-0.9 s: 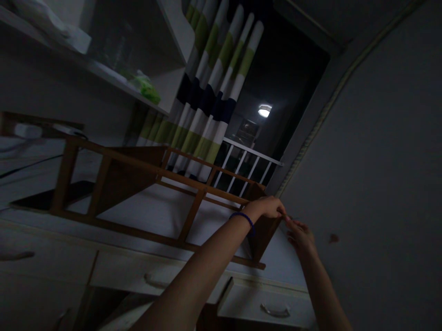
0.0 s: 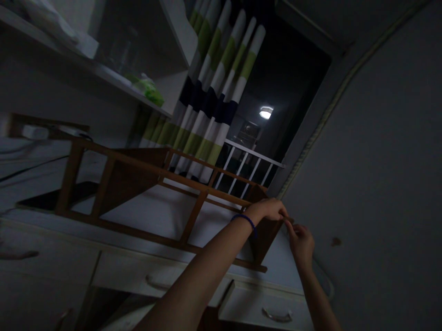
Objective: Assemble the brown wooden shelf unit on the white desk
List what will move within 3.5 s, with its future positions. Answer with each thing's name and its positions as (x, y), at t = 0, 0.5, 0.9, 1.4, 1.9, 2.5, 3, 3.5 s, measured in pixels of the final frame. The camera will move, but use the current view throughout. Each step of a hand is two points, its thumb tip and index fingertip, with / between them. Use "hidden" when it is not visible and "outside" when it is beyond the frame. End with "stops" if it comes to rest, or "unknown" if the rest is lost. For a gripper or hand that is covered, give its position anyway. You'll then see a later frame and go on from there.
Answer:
small metal hex key: (290, 222) (284, 226) (282, 227) (282, 227) (281, 228) (285, 224) hidden hidden
right hand: (287, 222)/(289, 231) (288, 219)/(282, 227) (288, 219)/(281, 226) (288, 218)/(281, 226) (288, 218)/(282, 225) (287, 229)/(287, 222) stops

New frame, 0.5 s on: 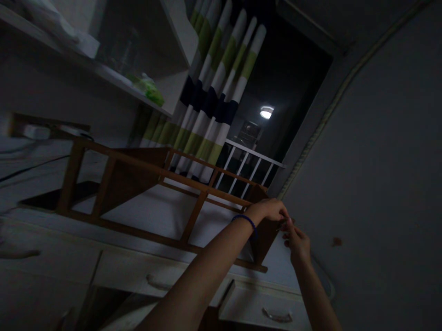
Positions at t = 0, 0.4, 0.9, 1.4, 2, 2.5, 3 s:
right hand: (289, 220)/(283, 227) (289, 219)/(282, 226) (288, 218)/(281, 226) (289, 218)/(283, 226) (288, 229)/(288, 222) stops

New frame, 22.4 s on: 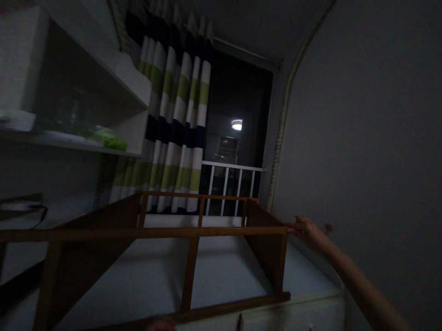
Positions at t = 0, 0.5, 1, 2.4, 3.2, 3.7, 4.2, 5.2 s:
small dark screw: hidden hidden hidden outside (286, 300) stops
right hand: (289, 229)/(283, 227) (286, 229)/(284, 229) (287, 231)/(286, 228) outside (291, 303)/(285, 302) (287, 299)/(283, 298) stops

